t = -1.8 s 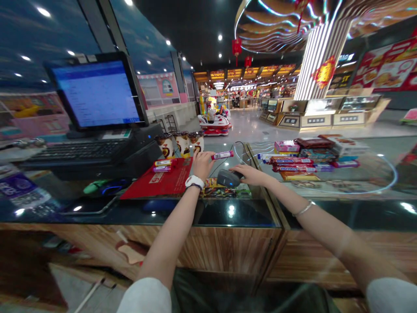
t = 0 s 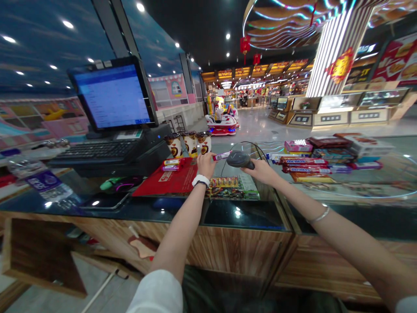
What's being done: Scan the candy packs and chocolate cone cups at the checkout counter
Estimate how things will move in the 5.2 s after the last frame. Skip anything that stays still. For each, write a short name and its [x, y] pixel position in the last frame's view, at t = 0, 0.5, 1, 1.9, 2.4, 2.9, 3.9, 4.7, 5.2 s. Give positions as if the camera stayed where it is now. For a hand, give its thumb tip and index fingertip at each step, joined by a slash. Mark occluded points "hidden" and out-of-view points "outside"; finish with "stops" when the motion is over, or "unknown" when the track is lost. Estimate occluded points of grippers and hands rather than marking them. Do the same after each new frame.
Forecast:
dark gray barcode scanner: [240, 160] [237, 161] [234, 176] stops
purple candy stick pack: [222, 156] [220, 156] [225, 155] [238, 151] [293, 150] [361, 152] [370, 159] [366, 155] [376, 165]
left hand: [216, 160]/[217, 157] [217, 160]/[217, 156] [218, 160]/[219, 156] [227, 154]/[228, 148] [276, 155]/[278, 146] [337, 165]/[342, 159] [364, 172]/[360, 167] [364, 173]/[366, 164] [363, 173]/[364, 160]
right hand: [242, 169]/[245, 168] [241, 172]/[240, 163] [246, 180]/[233, 172] [255, 156]/[252, 142] [303, 165]/[296, 151] [363, 174]/[357, 158] [379, 174]/[369, 166] [376, 174]/[368, 160] [377, 175]/[373, 157]

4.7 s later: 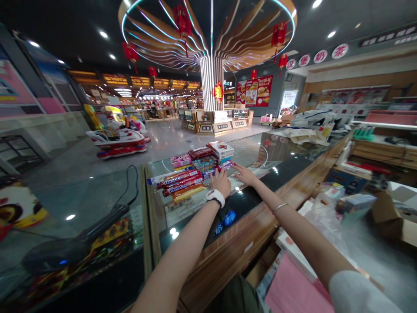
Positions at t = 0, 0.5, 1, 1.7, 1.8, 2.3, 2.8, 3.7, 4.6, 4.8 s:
purple candy stick pack: [225, 166] [230, 174] stops
left hand: [228, 180]/[228, 171] [226, 181]/[226, 169] [202, 193]/[203, 177] [46, 302]/[60, 268] outside/[19, 286] outside outside outside outside outside
right hand: [236, 175]/[230, 167] [235, 177]/[231, 165] [213, 189]/[208, 172] [90, 286]/[72, 253] [53, 311]/[34, 274] outside outside outside outside [43, 257]/[12, 237]

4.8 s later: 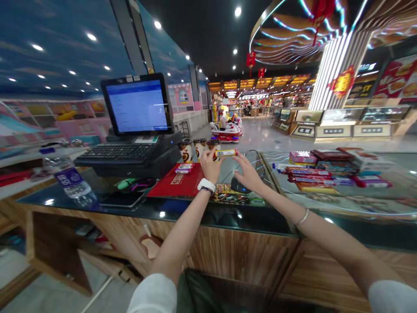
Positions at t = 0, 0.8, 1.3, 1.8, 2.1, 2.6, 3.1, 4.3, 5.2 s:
dark gray barcode scanner: [238, 185] [238, 185] [238, 185] [238, 185] [244, 183] [245, 184] [261, 156] [249, 166] [247, 179]
yellow candy stick pack: [226, 153] [244, 163] [246, 163] [243, 163] [242, 163] [240, 163] [235, 161] stops
left hand: [223, 157]/[216, 148] [237, 165]/[236, 160] [238, 168]/[239, 161] [235, 167]/[235, 161] [234, 167]/[235, 161] [232, 166]/[233, 161] [229, 166]/[228, 160] [223, 166]/[224, 161] [225, 166]/[225, 160]
right hand: [236, 172]/[230, 158] [252, 165]/[250, 160] [256, 166]/[254, 161] [259, 179]/[252, 172] [256, 189]/[244, 178] [255, 185]/[243, 179] [259, 166]/[257, 160] [250, 175]/[252, 173] [258, 183]/[245, 176]

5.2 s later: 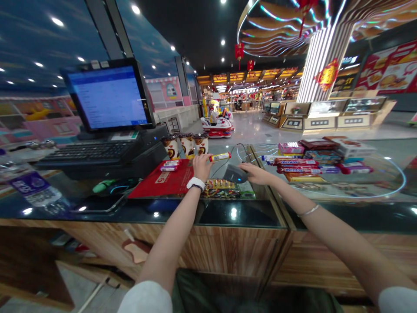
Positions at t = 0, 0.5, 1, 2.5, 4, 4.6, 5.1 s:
yellow candy stick pack: [220, 156] [222, 157] [230, 154] [365, 159] [357, 164] [359, 164] [362, 168]
left hand: [213, 161]/[213, 156] [215, 162]/[215, 156] [222, 159]/[221, 152] [350, 178]/[354, 165] [350, 176]/[354, 168] [348, 177]/[352, 168] [342, 171]/[349, 158]
right hand: [247, 177]/[234, 171] [249, 179]/[235, 175] [247, 168]/[239, 158] [378, 177]/[370, 165] [368, 178]/[362, 164] [370, 178]/[363, 163] [350, 179]/[348, 160]

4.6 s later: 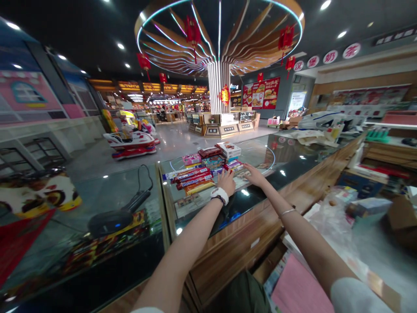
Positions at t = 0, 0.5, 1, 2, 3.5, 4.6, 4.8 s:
yellow candy stick pack: [237, 168] [237, 172] [238, 176] stops
purple candy stick pack: outside outside outside hidden outside [102, 203] [119, 196]
left hand: [233, 181]/[235, 172] [223, 181]/[226, 168] [165, 201]/[170, 183] outside outside [81, 216]/[85, 205] [102, 208]/[104, 198]
right hand: [246, 176]/[241, 165] [232, 183]/[228, 169] [182, 201]/[176, 179] outside outside [121, 204]/[111, 197] [134, 197]/[126, 191]

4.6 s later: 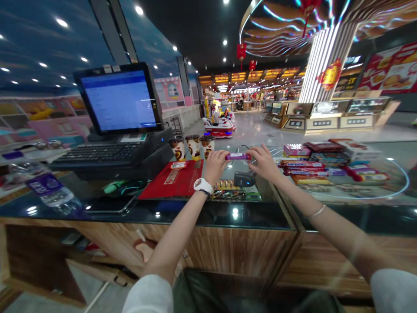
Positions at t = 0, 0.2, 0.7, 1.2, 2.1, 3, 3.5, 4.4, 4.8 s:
dark gray barcode scanner: [244, 179] [244, 179] [244, 179] [244, 179] [244, 179] [245, 166] [246, 158] [244, 160] [238, 170]
purple candy stick pack: [238, 156] [247, 155] [246, 157] [245, 159] [243, 158] [230, 156] [226, 156] stops
left hand: [230, 160]/[230, 154] [237, 160]/[238, 154] [236, 162]/[236, 155] [235, 163]/[236, 156] [232, 162]/[233, 157] [222, 161]/[222, 156] [220, 161]/[220, 156] stops
right hand: [250, 161]/[244, 154] [257, 159]/[252, 153] [254, 162]/[250, 157] [253, 163]/[250, 156] [256, 161]/[253, 152] [251, 174]/[244, 167] [247, 167]/[251, 169] [245, 169]/[250, 171] [246, 179]/[241, 171]

